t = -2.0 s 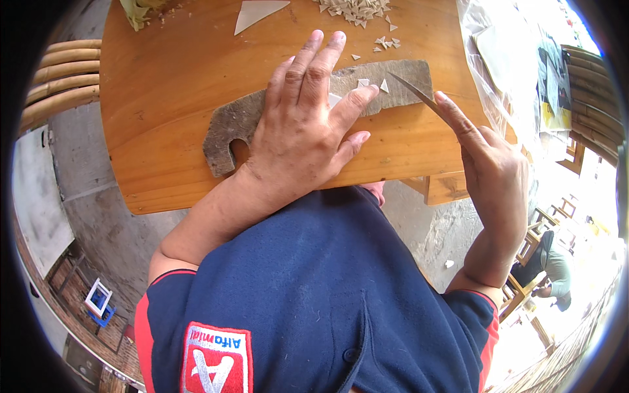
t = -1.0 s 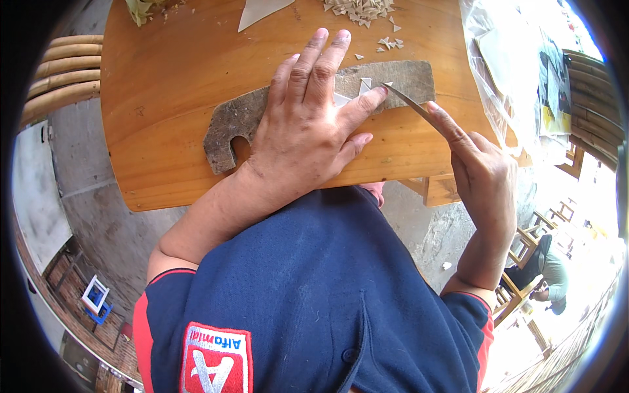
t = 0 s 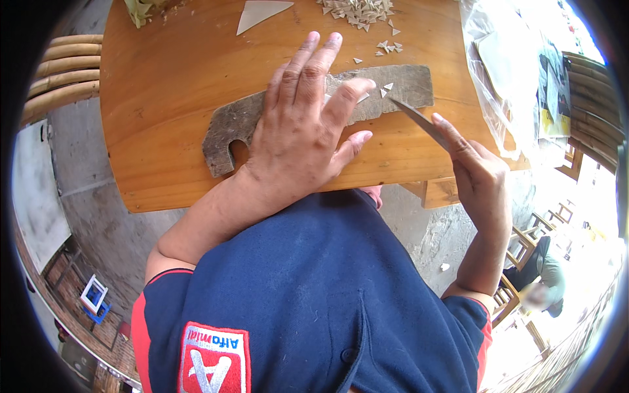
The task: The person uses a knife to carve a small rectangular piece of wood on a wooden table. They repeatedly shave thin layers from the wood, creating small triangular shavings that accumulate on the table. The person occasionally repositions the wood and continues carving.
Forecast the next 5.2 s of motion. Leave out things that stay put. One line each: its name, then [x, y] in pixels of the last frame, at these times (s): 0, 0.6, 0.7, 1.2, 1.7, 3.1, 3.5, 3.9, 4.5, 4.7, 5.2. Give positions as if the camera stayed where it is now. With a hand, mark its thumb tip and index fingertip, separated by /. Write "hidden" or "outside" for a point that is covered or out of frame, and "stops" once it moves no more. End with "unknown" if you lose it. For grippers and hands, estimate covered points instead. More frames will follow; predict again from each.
knife with dark blade: [434, 132] [421, 120] [422, 124] [429, 118] [402, 122] [434, 106] [425, 130] [404, 137] [399, 132] [417, 142] [418, 143]
left hand: [359, 132]/[371, 85] [356, 125]/[360, 75] [356, 126]/[361, 77] [355, 129]/[365, 87] [354, 128]/[365, 90] [347, 117]/[351, 104] [346, 118]/[359, 102] [345, 121]/[359, 106] [346, 117]/[355, 105] [343, 115]/[353, 105] [353, 126]/[372, 89]
right hand: [453, 153]/[433, 114] [441, 140]/[418, 101] [442, 146]/[419, 106] [446, 145]/[429, 101] [420, 154]/[403, 107] [443, 130]/[430, 91] [440, 156]/[423, 115] [424, 164]/[406, 122] [421, 172]/[404, 120] [431, 170]/[421, 127] [433, 172]/[424, 129]

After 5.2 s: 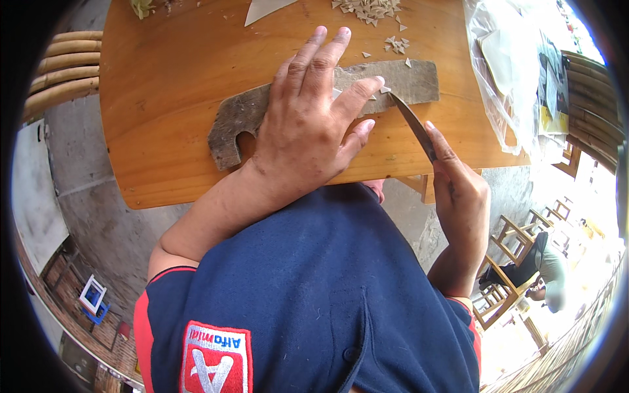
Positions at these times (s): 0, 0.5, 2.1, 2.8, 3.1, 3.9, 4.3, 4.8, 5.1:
knife with dark blade: [423, 138] [410, 136] [419, 135] [427, 115] [402, 135] [380, 126] [411, 136] [456, 74] [430, 114]
left hand: [360, 120]/[379, 84] [360, 122]/[378, 89] [356, 114]/[365, 86] [348, 114]/[362, 101] [348, 116]/[366, 100] [350, 115]/[366, 99] [349, 108]/[357, 95] [346, 105]/[349, 98] [319, 120]/[313, 101]
right hand: [437, 166]/[429, 124] [422, 169]/[418, 116] [427, 162]/[424, 118] [443, 141]/[429, 95] [414, 168]/[409, 118] [379, 178]/[396, 113] [415, 168]/[415, 121] [475, 98]/[458, 54] [440, 137]/[433, 93]

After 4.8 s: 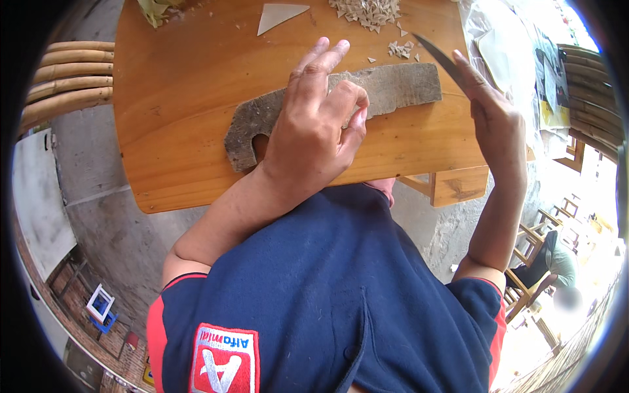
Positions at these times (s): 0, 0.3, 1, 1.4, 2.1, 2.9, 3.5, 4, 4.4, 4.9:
knife with dark blade: [455, 74] [433, 114] [368, 127] [365, 128] [369, 133] [382, 130] [382, 134] [409, 121] [407, 115] [401, 114]
left hand: [354, 108]/[357, 101] [330, 124]/[324, 105] [324, 131]/[331, 106] [324, 131]/[330, 107] [330, 127]/[331, 108] [337, 132]/[350, 102] [335, 130]/[349, 100] [344, 133]/[359, 103] stops
right hand: [475, 96]/[455, 54] [444, 136]/[435, 94] [391, 160]/[369, 109] [390, 166]/[368, 110] [389, 182]/[377, 118] [403, 171]/[387, 117] [395, 185]/[392, 122] [438, 149]/[405, 104] [443, 140]/[407, 104] [448, 153]/[405, 104]

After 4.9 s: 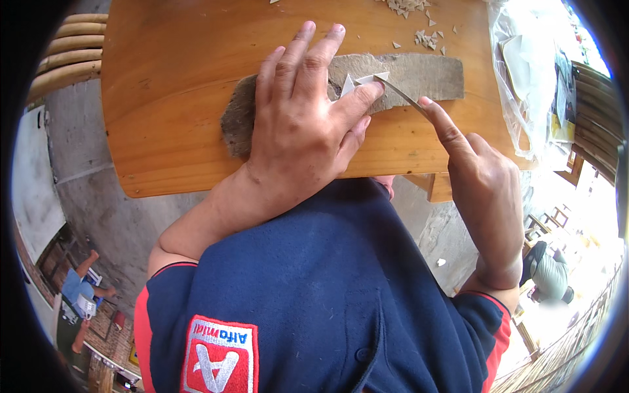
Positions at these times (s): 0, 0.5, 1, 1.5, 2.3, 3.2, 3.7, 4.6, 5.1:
knife with dark blade: [420, 108] [433, 123] [423, 120] [410, 118] [413, 128] [445, 111] [457, 141] [449, 172] [444, 178]
left hand: [352, 117]/[376, 89] [369, 119]/[383, 77] [368, 122]/[389, 77] [365, 122]/[386, 79] [364, 116]/[367, 76] [377, 45]/[366, 27] [371, 41]/[357, 29] [380, 29]/[367, 21] [376, 19]/[364, 11]
right hand: [462, 156]/[426, 99] [459, 163]/[442, 116] [436, 156]/[427, 104] [419, 161]/[416, 102] [434, 161]/[421, 116] [454, 138]/[455, 95] [455, 166]/[467, 129] [443, 191]/[460, 158] [437, 194]/[456, 164]

